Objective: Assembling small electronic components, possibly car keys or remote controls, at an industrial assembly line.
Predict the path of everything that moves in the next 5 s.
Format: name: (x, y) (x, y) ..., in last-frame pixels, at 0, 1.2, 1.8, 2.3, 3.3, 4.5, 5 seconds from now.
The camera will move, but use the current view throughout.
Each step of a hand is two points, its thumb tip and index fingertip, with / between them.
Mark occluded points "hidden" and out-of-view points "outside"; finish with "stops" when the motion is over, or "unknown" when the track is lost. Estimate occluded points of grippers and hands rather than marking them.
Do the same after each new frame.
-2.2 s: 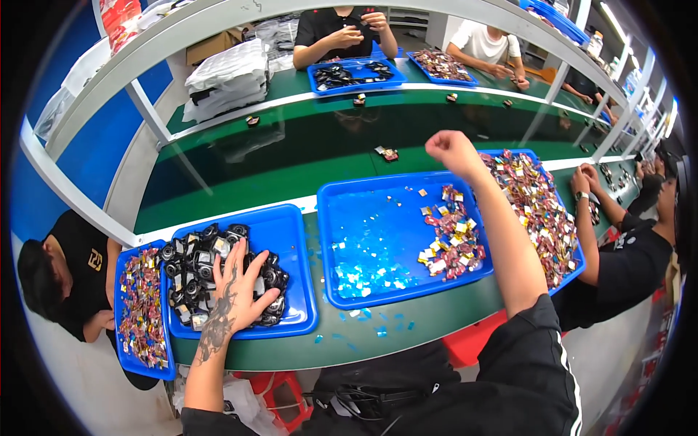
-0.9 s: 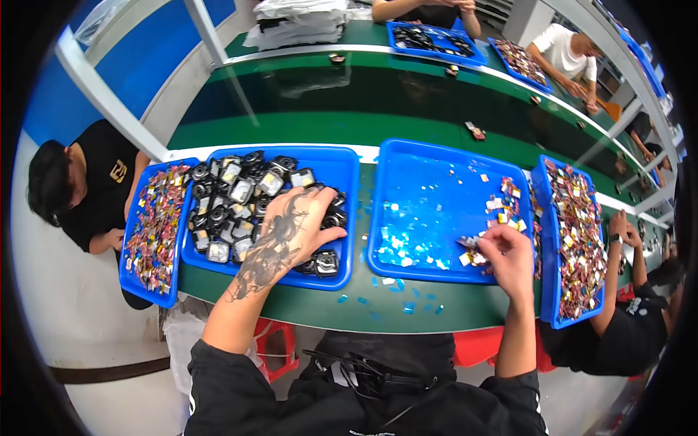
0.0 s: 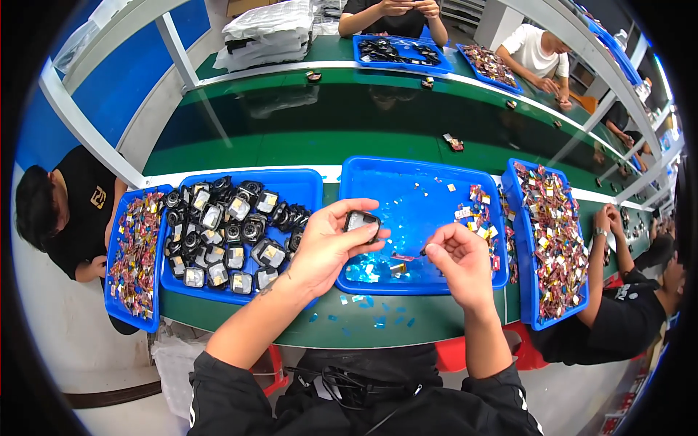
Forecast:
black plastic casing: (361, 226) (348, 231) (367, 249) (353, 240) (368, 252) (381, 247) (373, 234)
red circuit board with battery: (408, 256) (378, 249) (382, 252) (376, 246) (370, 259) (383, 281) (379, 260)
left hand: (373, 223)/(374, 205) (387, 258)/(385, 246) (376, 267)/(389, 261) (386, 257)/(387, 249) (375, 253)/(386, 240) (379, 268)/(388, 239) (370, 251)/(370, 218)
right hand: (426, 249)/(431, 246) (400, 250)/(401, 249) (394, 244)/(393, 255) (392, 248)/(391, 240) (396, 252)/(397, 244) (388, 260)/(400, 262) (391, 276)/(401, 255)

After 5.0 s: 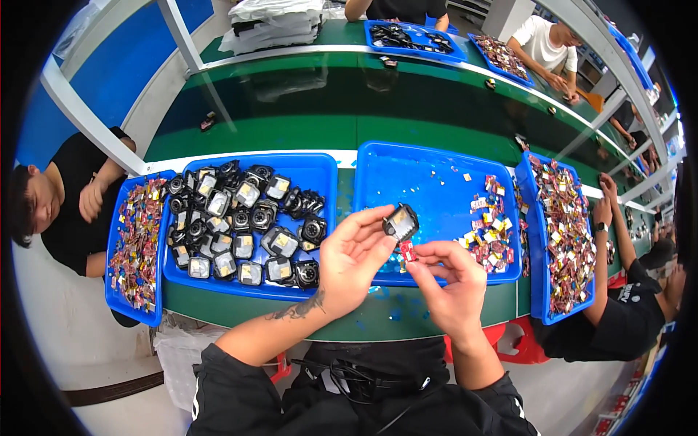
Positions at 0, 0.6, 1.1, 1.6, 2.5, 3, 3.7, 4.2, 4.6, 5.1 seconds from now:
black plastic casing: (400, 223) (401, 256) (401, 260) (412, 245) (431, 117) (456, 131) stops
red circuit board with battery: (407, 252) (414, 274) (416, 272) (419, 265) (427, 111) (453, 126) stops
black plastic casing: hidden hidden hidden hidden hidden (315, 201) (360, 207) (381, 234) (380, 229) (380, 240)
red circuit board with battery: hidden hidden hidden hidden hidden hidden (468, 206) (408, 254) stops
left hand: (388, 241)/(387, 206) (403, 272)/(413, 263) (402, 276)/(409, 267) (403, 271)/(418, 247) (318, 238)/(307, 221) (310, 223)/(315, 210) (385, 239)/(395, 208) (401, 266)/(404, 259) (404, 269)/(408, 247) (405, 262)/(402, 253)
right hand: (408, 267)/(419, 245) (427, 275)/(434, 271) (417, 278)/(432, 252) (416, 264)/(437, 243) (425, 133)/(435, 116) (471, 142)/(472, 138) (472, 204)/(475, 200) (418, 262)/(420, 245) (419, 255)/(426, 244) (410, 251)/(418, 248)

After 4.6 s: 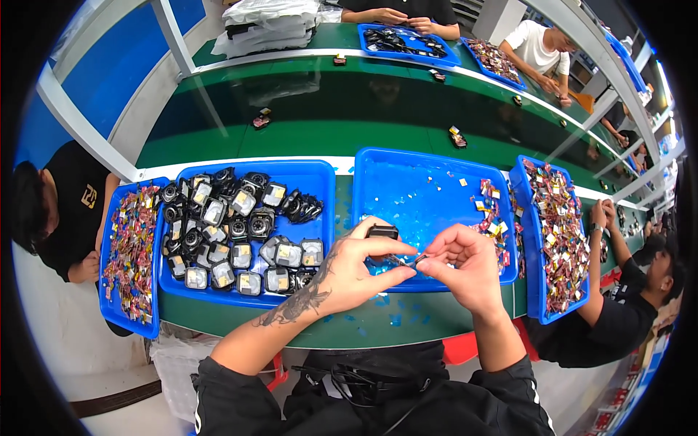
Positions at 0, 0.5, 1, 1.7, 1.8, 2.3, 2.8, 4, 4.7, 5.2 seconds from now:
black plastic casing: (382, 237) (379, 247) (384, 256) (408, 249) (415, 244) (413, 233) (411, 235) (400, 245) (411, 244) (365, 211)
red circuit board with battery: (411, 261) (407, 256) (408, 267) (419, 279) (417, 275) (411, 266) (401, 265) (413, 265) (417, 255) (364, 214)
left hand: (406, 276)/(410, 253) (407, 269)/(404, 260) (410, 264)/(418, 256) (401, 269)/(405, 238) (404, 268)/(408, 234) (395, 253)/(402, 227) (396, 256)/(403, 232) (396, 264)/(406, 250) (404, 268)/(411, 239) (367, 221)/(359, 181)
right hand: (421, 261)/(428, 250) (412, 257)/(420, 254) (420, 265)/(418, 251) (408, 264)/(411, 256) (412, 258)/(414, 248) (409, 252)/(414, 242) (408, 253)/(414, 252) (426, 261)/(425, 254) (419, 259)/(434, 244) (407, 207)/(410, 181)

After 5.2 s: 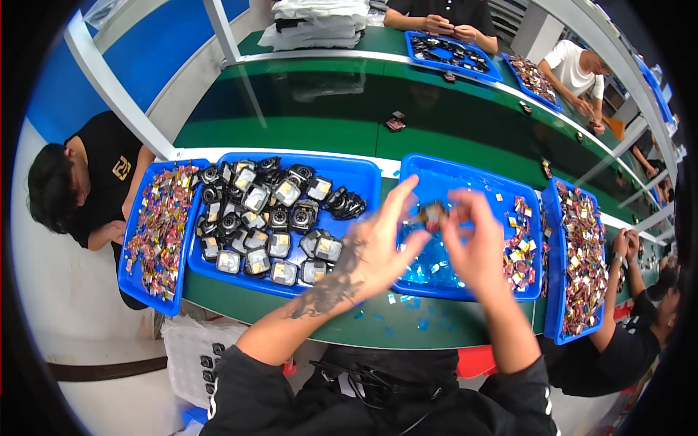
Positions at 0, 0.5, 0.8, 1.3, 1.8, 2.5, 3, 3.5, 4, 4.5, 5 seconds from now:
black plastic casing: (434, 215) (477, 141) (501, 147) stops
red circuit board with battery: (433, 217) (472, 133) (498, 142) stops
black plastic casing: hidden hidden (353, 181) (398, 216) (403, 217) (429, 258) (420, 244) (404, 231) (424, 245) (448, 253) (449, 251)
red circuit board with battery: hidden hidden hidden (518, 220) (512, 233) (453, 281) (446, 270) (459, 272) (448, 283) (446, 267) (442, 272)
left hand: (413, 226)/(410, 185) (338, 204)/(331, 196) (349, 174)/(357, 171) (402, 219)/(398, 193) (424, 243)/(432, 220) (445, 284)/(445, 274) (439, 267)/(439, 263) (416, 242)/(420, 229) (423, 244)/(425, 239) (435, 267)/(446, 242) (435, 270)/(448, 245)
right hand: (451, 216)/(457, 191) (464, 145)/(474, 139) (525, 160)/(524, 157) (523, 226)/(528, 223) (518, 234)/(518, 228) (456, 269)/(452, 274) (455, 265)/(455, 250) (464, 253)/(457, 252) (447, 269)/(441, 256) (448, 266)/(455, 261) (450, 267)/(454, 268)

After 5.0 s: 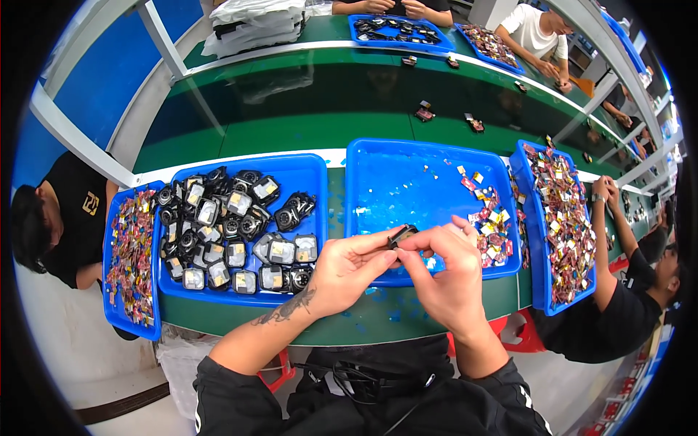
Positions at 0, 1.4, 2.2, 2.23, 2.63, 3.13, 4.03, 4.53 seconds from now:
black plastic casing: (401, 235) (396, 253) (398, 243) (393, 241) (385, 106) (434, 119) stops
red circuit board with battery: (397, 258) (402, 271) (397, 261) (393, 259) (377, 102) (429, 116) stops
black plastic casing: hidden hidden hidden hidden hidden (300, 187) (369, 226) (350, 222)
red circuit board with battery: hidden hidden hidden hidden hidden hidden (492, 253) (446, 259)
left hand: (390, 257)/(402, 228) (389, 271)/(399, 259) (394, 259)/(395, 216) (392, 255)/(390, 209) (296, 232)/(282, 205) (307, 189)/(312, 179) (371, 228)/(375, 209) (366, 221)/(365, 197)
right hand: (405, 251)/(409, 252) (423, 266)/(424, 259) (401, 252)/(418, 228) (398, 251)/(414, 227) (390, 120)/(400, 105) (430, 106)/(435, 96) (500, 248)/(500, 241) (455, 255)/(450, 254)

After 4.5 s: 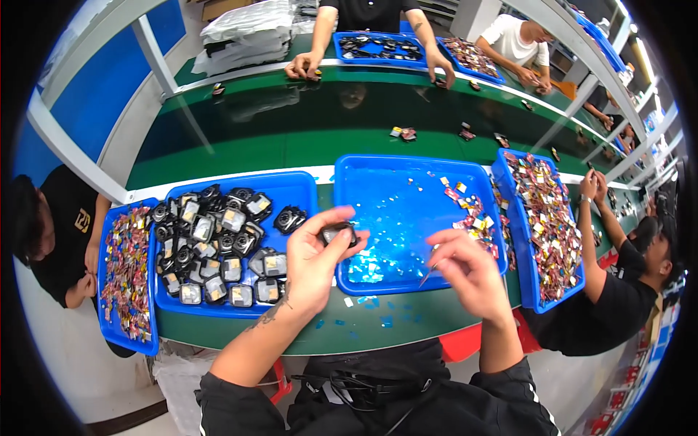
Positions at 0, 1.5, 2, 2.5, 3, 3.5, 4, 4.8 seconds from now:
black plastic casing: (338, 235) (364, 273) (354, 229) (380, 238) (383, 239) (384, 245) (370, 231) (383, 256)
red circuit board with battery: (432, 265) (392, 270) (413, 247) (380, 258) (381, 260) (382, 266) (380, 260) (399, 278)
left hand: (353, 233)/(351, 211) (387, 271)/(393, 271) (354, 235)/(363, 215) (373, 250)/(382, 224) (374, 259)/(382, 227) (375, 263)/(385, 232) (361, 241)/(366, 213) (378, 279)/(387, 265)
right hand: (440, 261)/(435, 260) (394, 268)/(388, 257) (404, 255)/(409, 247) (382, 253)/(385, 244) (385, 255)/(389, 250) (384, 258)/(399, 257) (394, 261)/(406, 242) (415, 267)/(413, 240)

